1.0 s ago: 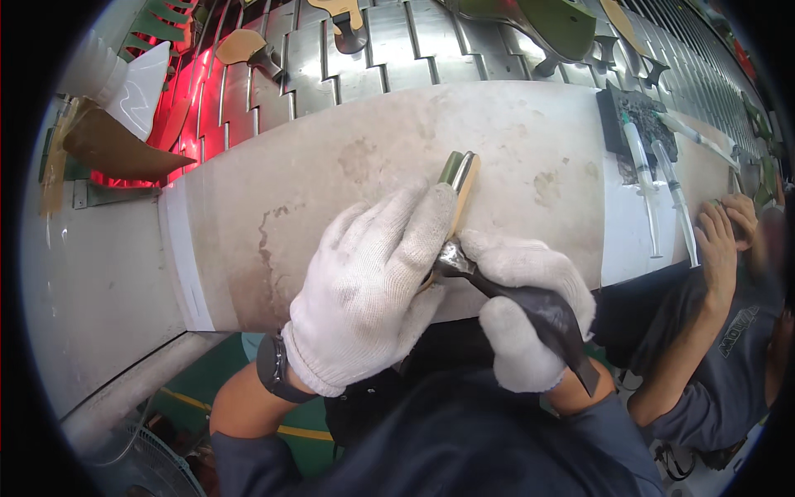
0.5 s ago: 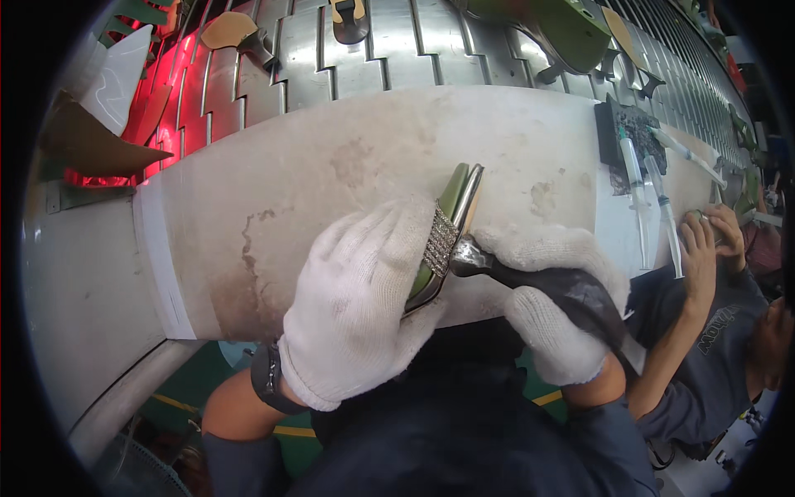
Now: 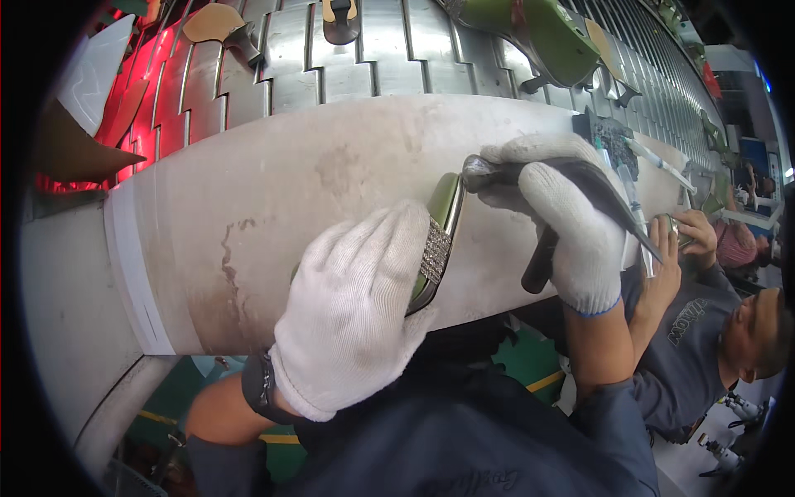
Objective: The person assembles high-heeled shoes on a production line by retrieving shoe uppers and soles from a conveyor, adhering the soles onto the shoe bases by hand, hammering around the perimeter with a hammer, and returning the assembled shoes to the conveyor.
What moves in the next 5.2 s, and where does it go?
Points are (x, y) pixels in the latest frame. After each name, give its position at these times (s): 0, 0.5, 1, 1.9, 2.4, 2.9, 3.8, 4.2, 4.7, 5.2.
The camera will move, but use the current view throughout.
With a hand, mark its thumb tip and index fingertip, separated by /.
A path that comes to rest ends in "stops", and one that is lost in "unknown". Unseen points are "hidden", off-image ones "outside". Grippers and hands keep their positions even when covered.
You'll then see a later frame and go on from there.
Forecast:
silver high-heeled shoe on green last: (420, 276) (421, 281) (415, 287) (382, 294) (402, 289) (382, 409) (309, 436) (311, 321) (314, 302) (318, 292)
dark metal cobbler's hammer: (553, 180) (526, 348) (435, 411) (424, 410) (541, 286) (542, 299) outside (459, 427) (457, 388) (462, 445)
left hand: (412, 305)/(423, 213) (422, 305)/(426, 220) (403, 307)/(422, 225) (367, 305)/(365, 236) (401, 319)/(385, 216) (447, 397)/(477, 299) (451, 444)/(463, 465) (392, 357)/(338, 363) (370, 348)/(356, 358) (376, 348)/(365, 351)
right hand: (527, 168)/(506, 149) (469, 337)/(469, 304) (395, 373)/(401, 355) (391, 388)/(382, 371) (493, 288)/(487, 268) (496, 297)/(490, 268) outside (424, 424)/(418, 413) (434, 397)/(430, 367) (424, 436)/(402, 430)

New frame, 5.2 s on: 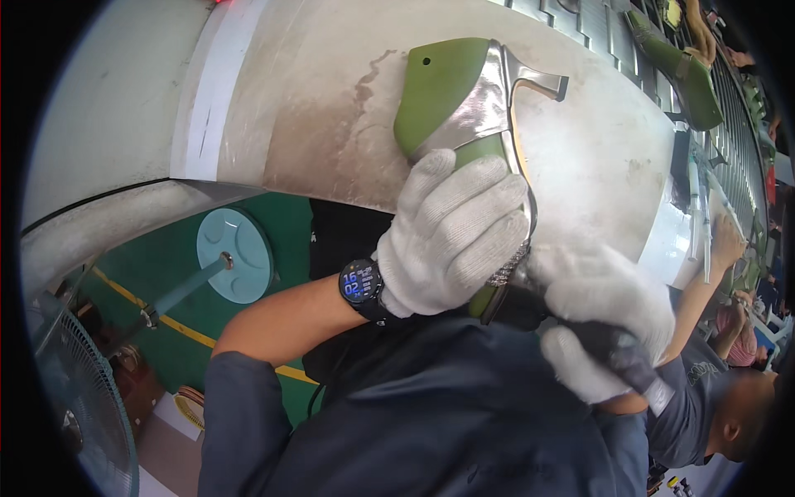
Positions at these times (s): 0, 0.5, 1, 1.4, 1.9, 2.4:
silver high-heeled shoe on green last: (478, 147) (470, 152) (468, 165) (467, 181) (465, 161) (460, 150)
dark metal cobbler's hammer: (599, 338) (605, 306) (621, 181) (602, 158) (610, 133) (609, 276)
left hand: (497, 235)/(514, 216) (488, 235)/(505, 226) (496, 244)/(508, 244) (506, 261)/(520, 260) (495, 246)/(510, 245) (483, 228)/(496, 222)
right hand: (543, 336)/(540, 311) (560, 307)/(569, 267) (576, 198)/(563, 175) (560, 171)/(563, 132) (549, 141)/(538, 116) (556, 281)/(563, 239)

